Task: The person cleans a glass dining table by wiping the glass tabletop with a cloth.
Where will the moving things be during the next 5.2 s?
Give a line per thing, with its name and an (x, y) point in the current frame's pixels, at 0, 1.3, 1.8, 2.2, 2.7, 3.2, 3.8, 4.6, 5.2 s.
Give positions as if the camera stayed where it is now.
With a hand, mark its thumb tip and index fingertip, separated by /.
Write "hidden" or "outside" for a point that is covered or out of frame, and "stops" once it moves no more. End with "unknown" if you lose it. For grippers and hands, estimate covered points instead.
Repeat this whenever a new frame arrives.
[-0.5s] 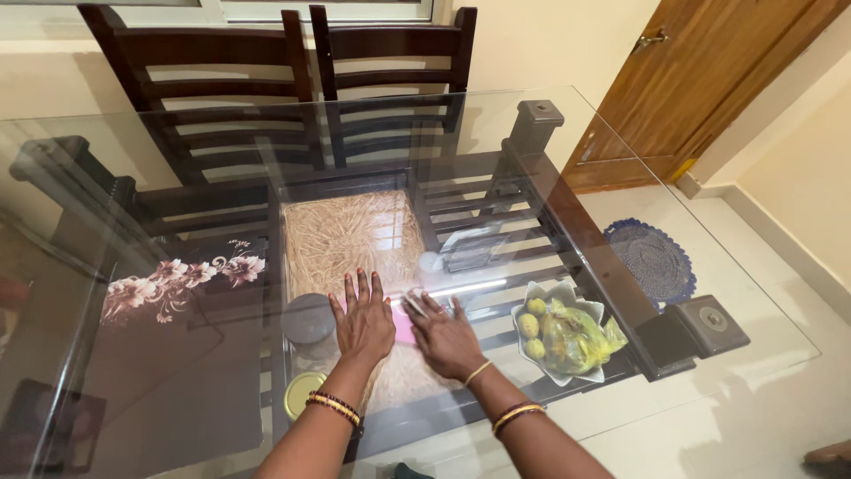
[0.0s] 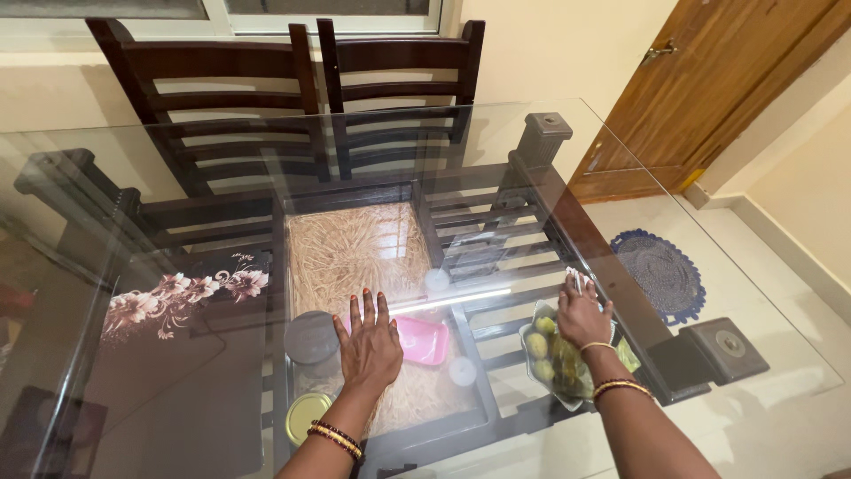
small white wiping cloth: (577, 282) (628, 243) (541, 241) (612, 208) (672, 241) (566, 283) (720, 286) (570, 357) (737, 346)
left hand: (393, 324)/(377, 294) (480, 293)/(439, 270) (535, 269)/(513, 246) (534, 271)/(514, 248) (531, 271)/(511, 249) (533, 294)/(520, 264) (536, 326)/(505, 296) (532, 341)/(509, 311) (532, 339)/(510, 309)
right hand: (563, 296)/(570, 274) (615, 253)/(616, 236) (545, 264)/(533, 246) (605, 221)/(603, 202) (660, 251)/(665, 235) (569, 304)/(550, 282) (713, 303)/(709, 280) (572, 388)/(553, 358) (738, 366)/(732, 338)

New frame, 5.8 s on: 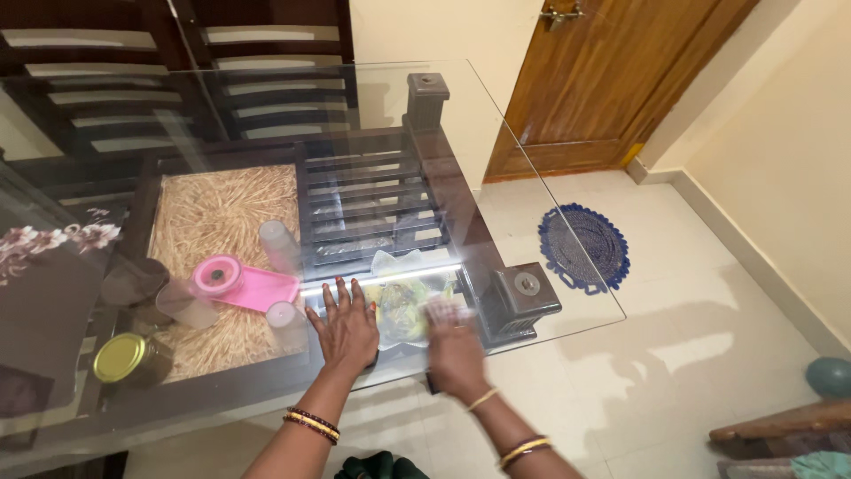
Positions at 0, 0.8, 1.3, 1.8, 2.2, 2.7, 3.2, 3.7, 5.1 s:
small white wiping cloth: (445, 311) (575, 298) (434, 296) (507, 233) (592, 285) (462, 291) (471, 252) (523, 199) (414, 238)
left hand: (370, 306)/(350, 281) (373, 311)/(352, 285) (370, 310)/(352, 279) (376, 298)/(357, 266) (400, 267)/(383, 238) (403, 265)/(385, 237) (404, 262)/(385, 235) (408, 261)/(388, 234) (404, 262)/(378, 230)
right hand: (433, 335)/(427, 306) (567, 314)/(565, 293) (422, 324)/(415, 295) (490, 248)/(494, 225) (567, 292)/(584, 274) (443, 318)/(456, 287) (464, 275)/(457, 254) (510, 214)/(514, 194) (412, 256)/(402, 232)

